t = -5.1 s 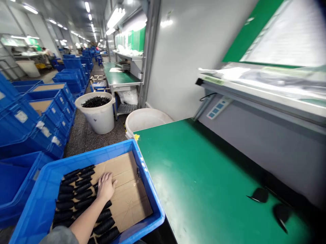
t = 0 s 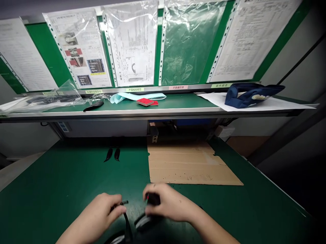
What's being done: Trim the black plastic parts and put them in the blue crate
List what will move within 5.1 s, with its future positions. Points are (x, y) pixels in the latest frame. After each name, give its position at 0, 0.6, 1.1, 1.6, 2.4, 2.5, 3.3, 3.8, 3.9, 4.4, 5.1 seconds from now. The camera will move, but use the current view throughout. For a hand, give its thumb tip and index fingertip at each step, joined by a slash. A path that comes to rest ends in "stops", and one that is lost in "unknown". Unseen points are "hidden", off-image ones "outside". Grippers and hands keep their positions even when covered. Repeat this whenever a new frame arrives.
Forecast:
blue utility knife: (188, 214) (188, 214) (188, 214) (188, 214) (188, 214) (188, 214) (188, 214) (184, 214) (184, 215) (165, 203) (163, 217)
black plastic runner with molded parts: (125, 207) (127, 197) (130, 222) (126, 201) (127, 205) (126, 206) hidden hidden hidden hidden hidden
pair of curved black plastic parts: hidden hidden hidden hidden (137, 230) (137, 230) (142, 216) (139, 225) (142, 227) (146, 235) (146, 242)
left hand: (126, 209)/(114, 219) (124, 201)/(122, 207) (131, 218)/(121, 233) (117, 198)/(117, 211) (128, 210)/(135, 209) (129, 208)/(136, 209) (142, 210)/(150, 208) (136, 210)/(147, 207) (138, 212)/(149, 207) (140, 220)/(154, 219) (147, 234)/outside
right hand: (149, 213)/(147, 206) (141, 215)/(139, 204) (148, 228)/(140, 216) (147, 194)/(149, 196) outside/(130, 231) outside/(131, 232) (131, 221)/(131, 210) (187, 219)/(181, 210) (185, 214)/(183, 214) (164, 205)/(156, 197) (148, 243)/(150, 228)

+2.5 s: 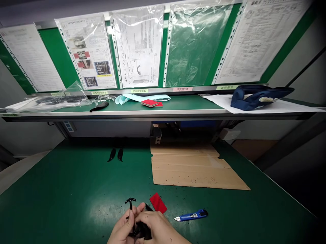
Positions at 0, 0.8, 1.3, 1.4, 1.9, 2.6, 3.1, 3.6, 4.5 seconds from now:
blue utility knife: (192, 216) (192, 216) (188, 216) (189, 217) (170, 202) (170, 216) stops
pair of curved black plastic parts: (141, 229) (146, 215) (144, 224) (147, 227) (151, 234) (151, 241) outside (149, 243) (148, 242)
left hand: (134, 207)/(141, 208) (147, 210)/(154, 208) (141, 209)/(152, 207) (143, 211)/(153, 207) (146, 219)/(159, 219) (153, 233)/outside (151, 235)/(159, 235) (151, 235)/(157, 233) (150, 233)/(155, 228)
right hand: outside/(135, 231) (136, 220)/(135, 209) (191, 221)/(185, 212) (189, 217)/(188, 216) (169, 205)/(161, 197) (153, 242)/(155, 228) outside/(153, 231) outside/(156, 234) (150, 242)/(155, 232)

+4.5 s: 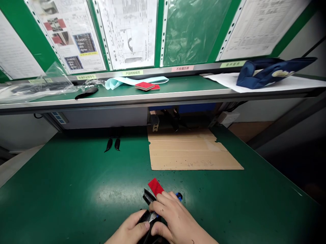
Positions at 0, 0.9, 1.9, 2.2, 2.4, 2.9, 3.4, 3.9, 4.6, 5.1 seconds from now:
blue utility knife: (167, 207) (167, 206) (166, 204) (165, 202) (166, 200) (164, 198) (166, 209) (174, 222) outside outside
pair of curved black plastic parts: (147, 226) (148, 226) (146, 224) (145, 223) (146, 222) (143, 224) (143, 234) outside outside outside
left hand: (148, 219)/(154, 212) (152, 219)/(158, 215) (150, 214)/(154, 215) (150, 213)/(155, 212) (150, 212)/(154, 210) (144, 213)/(150, 208) (145, 225)/(152, 222) (146, 243)/(155, 241) outside (146, 240)/(150, 225)
right hand: (148, 229)/(153, 217) (150, 223)/(154, 216) (149, 221)/(155, 215) (149, 221)/(154, 214) (149, 220)/(153, 212) (147, 225)/(149, 208) (146, 235)/(148, 210) outside/(157, 234) outside outside/(148, 240)

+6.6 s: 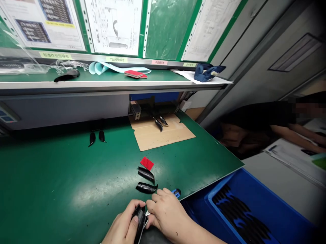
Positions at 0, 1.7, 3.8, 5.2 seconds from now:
blue utility knife: (165, 203) hidden hidden (161, 178)
pair of curved black plastic parts: (139, 222) (224, 194) hidden hidden
curved black plastic part: (146, 188) hidden (158, 189) (131, 205)
right hand: (141, 222)/(153, 213) (233, 203)/(221, 199) unknown

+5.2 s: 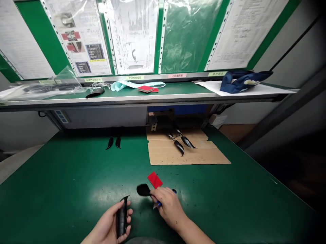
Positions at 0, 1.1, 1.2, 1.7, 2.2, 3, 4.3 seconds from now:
blue utility knife: (163, 201) (165, 195) (167, 194) (170, 204) (165, 204) (162, 208) (169, 207)
curved black plastic part: (144, 190) (138, 194) (137, 194) (140, 199) (140, 198) (138, 193) (146, 208)
curved black plastic part: (122, 218) (131, 184) (131, 184) (132, 188) (132, 188) (143, 210) (137, 199)
left hand: (126, 198)/(131, 201) (138, 201)/(135, 186) (139, 200)/(136, 186) (142, 207)/(138, 192) (142, 206)/(137, 190) (137, 196)/(134, 185) (141, 205)/(134, 189)
right hand: (156, 196)/(151, 196) (152, 215)/(150, 198) (151, 213)/(151, 198) (151, 212)/(158, 214) (159, 211)/(158, 208) (158, 211)/(156, 217) (150, 218)/(156, 215)

